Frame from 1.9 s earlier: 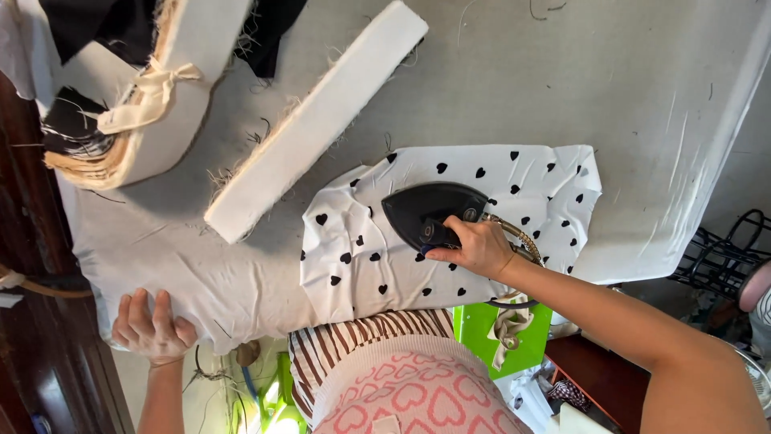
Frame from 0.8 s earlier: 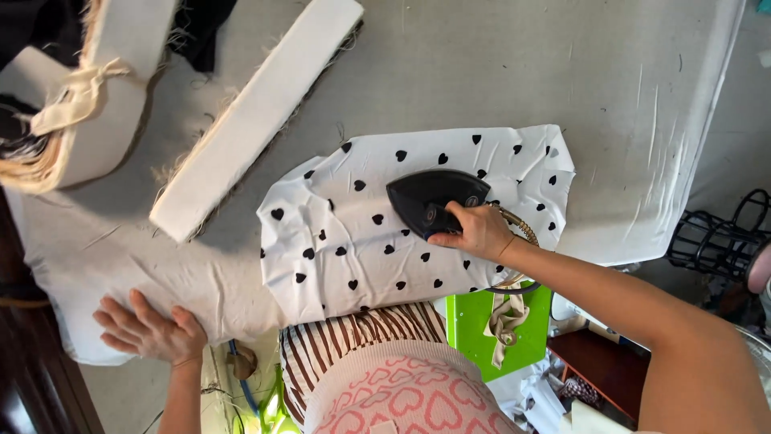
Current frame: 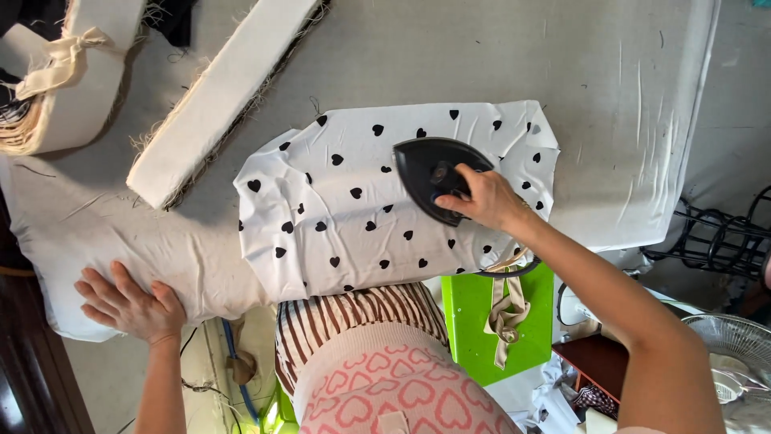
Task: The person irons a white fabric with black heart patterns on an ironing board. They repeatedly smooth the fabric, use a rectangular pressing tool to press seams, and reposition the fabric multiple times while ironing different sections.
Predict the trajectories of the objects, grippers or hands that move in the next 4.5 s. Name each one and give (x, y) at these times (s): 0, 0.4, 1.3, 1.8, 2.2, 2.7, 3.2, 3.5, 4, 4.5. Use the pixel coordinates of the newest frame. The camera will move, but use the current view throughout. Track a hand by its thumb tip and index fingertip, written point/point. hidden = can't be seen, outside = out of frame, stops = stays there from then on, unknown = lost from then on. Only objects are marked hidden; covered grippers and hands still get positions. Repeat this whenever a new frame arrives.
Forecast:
black steam iron: (443, 176) (461, 164) (529, 149) (489, 153) (494, 153) (567, 152) (645, 178) stops
white fabric with black hearts: (392, 203) (392, 203) (392, 203) (392, 203) (392, 203) (392, 203) (392, 203) (391, 190) (354, 196) (336, 200)
stack of white and black fabric strips: hidden hidden hidden hidden hidden hidden hidden hidden (486, 177) (461, 174)
left hand: (153, 283)/(113, 260) (153, 279)/(111, 259) (155, 286)/(116, 261) (154, 280)/(115, 260) (158, 280)/(118, 260) (155, 283)/(114, 264) (196, 286)/(160, 272) (303, 254)/(301, 230) (408, 221)/(401, 207) (348, 256)/(325, 243)
right hand: (440, 200)/(452, 182) (456, 204)/(475, 185) (530, 161)/(540, 154) (492, 178)/(505, 164) (495, 179)/(510, 161) (573, 141)/(580, 137) (644, 157)/(680, 149) (525, 220)/(539, 221) (415, 262)/(423, 261) (473, 172)/(496, 166)

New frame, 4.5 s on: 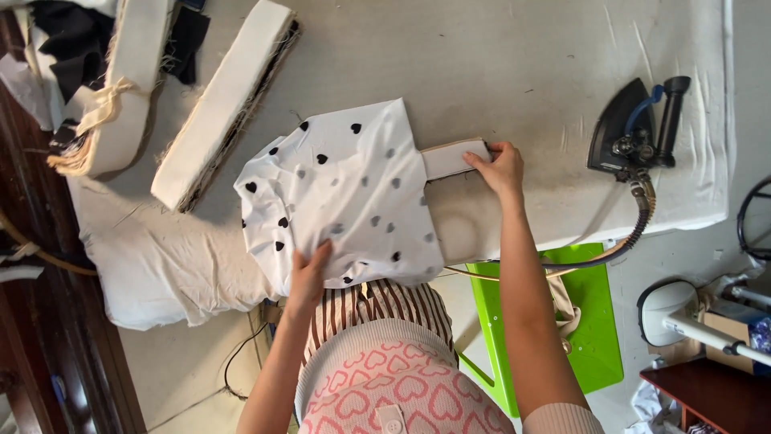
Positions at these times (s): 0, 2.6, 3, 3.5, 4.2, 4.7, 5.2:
white fabric with black hearts: (340, 199) (223, 253) stops
stack of white and black fabric strips: (453, 159) (621, 151) (523, 317) (524, 220) (471, 174) (484, 162) (587, 202)
left hand: (336, 239)/(320, 232) (299, 253)/(278, 203) (373, 336)/(430, 265) (403, 300)/(418, 288) (426, 235)/(425, 239) (440, 216)/(432, 221) (503, 224)/(515, 146)
right hand: (464, 155)/(491, 148) (734, 138)/outside (611, 325)/(687, 265) (626, 173)/(664, 141) (513, 114)/(532, 91) (448, 207)/(439, 189) (574, 207)/(589, 151)

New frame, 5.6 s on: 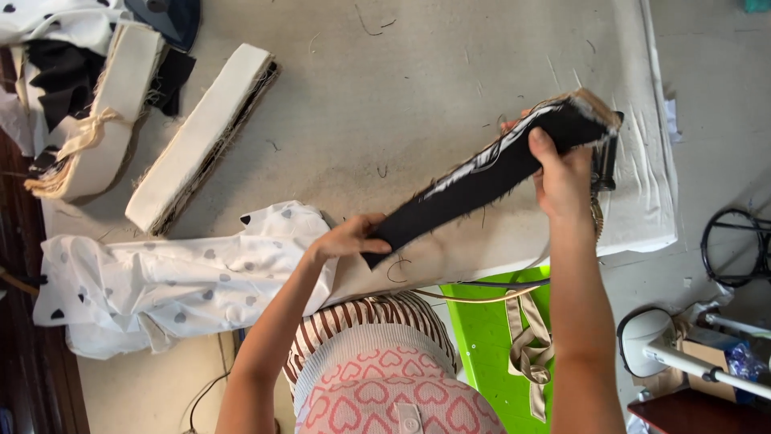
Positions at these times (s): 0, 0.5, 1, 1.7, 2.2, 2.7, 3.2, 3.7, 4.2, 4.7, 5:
black steam iron: (604, 163) (604, 163) (604, 163) (604, 163) (604, 163) (604, 163) (604, 163) (604, 163) (604, 163) (578, 157) (582, 149)
white fabric with black hearts: (187, 283) (187, 283) (187, 283) (202, 281) (183, 288) (307, 337) (409, 204) (422, 174) (392, 188) (382, 195) (382, 195)
stack of white and black fabric strips: (488, 175) (423, 177) (413, 176) (410, 180) (410, 180) (410, 180) hidden hidden hidden hidden hidden
left hand: (394, 252)/(398, 233) (355, 191)/(346, 181) (370, 206)/(367, 168) (258, 237)/(250, 225) (257, 252)/(254, 247) (255, 394)/(262, 360) (170, 242)/(195, 214) (239, 269)/(257, 253) (300, 301)/(303, 274) (303, 321)/(281, 293) (268, 302)/(246, 282)
right hand: (528, 127)/(524, 116) (490, 154)/(488, 159) (439, 196)/(438, 155) (364, 202)/(358, 197) (288, 243)/(285, 239) (451, 348)/(460, 331) unknown

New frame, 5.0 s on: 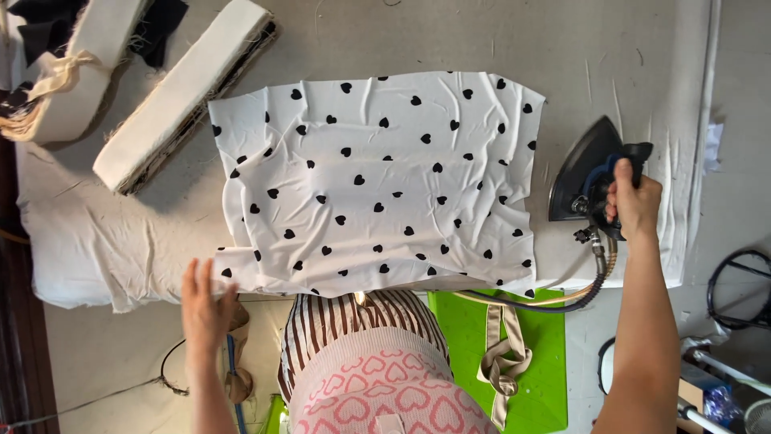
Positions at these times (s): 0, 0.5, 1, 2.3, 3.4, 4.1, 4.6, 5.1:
black steam iron: (594, 176) (478, 169) (485, 179) (421, 171) (415, 166) (342, 173) (342, 175) (338, 169)
left hand: (232, 283)/(210, 260) (178, 227)/(155, 214) (177, 216)/(156, 207) (173, 234)/(153, 220) (184, 240)/(164, 224) (150, 260)/(139, 237) (151, 259)/(137, 237) (147, 256)/(132, 232)
right hand: (620, 156)/(615, 189) (474, 178)/(500, 176) (481, 195)/(505, 183) (406, 190)/(434, 171) (390, 181)/(421, 176) (316, 204)/(346, 185) (314, 202)/(342, 182) (312, 187)/(344, 169)

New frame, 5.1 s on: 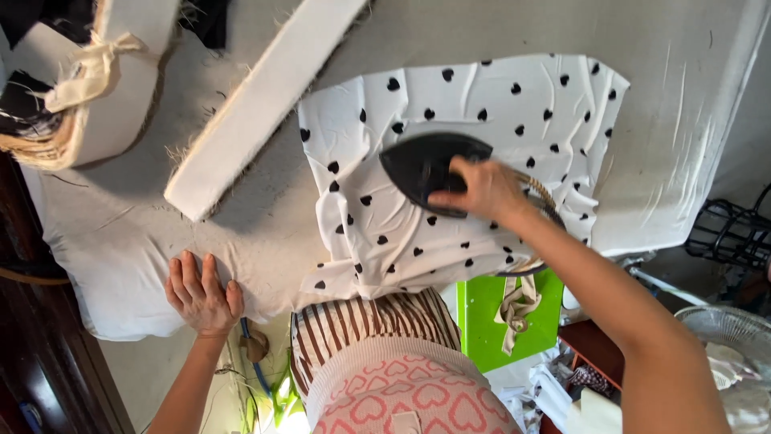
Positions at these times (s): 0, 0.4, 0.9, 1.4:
black steam iron: (435, 170) (451, 167) (449, 169) (503, 172)
right hand: (431, 202)/(458, 178) (445, 208)/(471, 186) (446, 211)/(469, 189) (495, 199)/(519, 182)

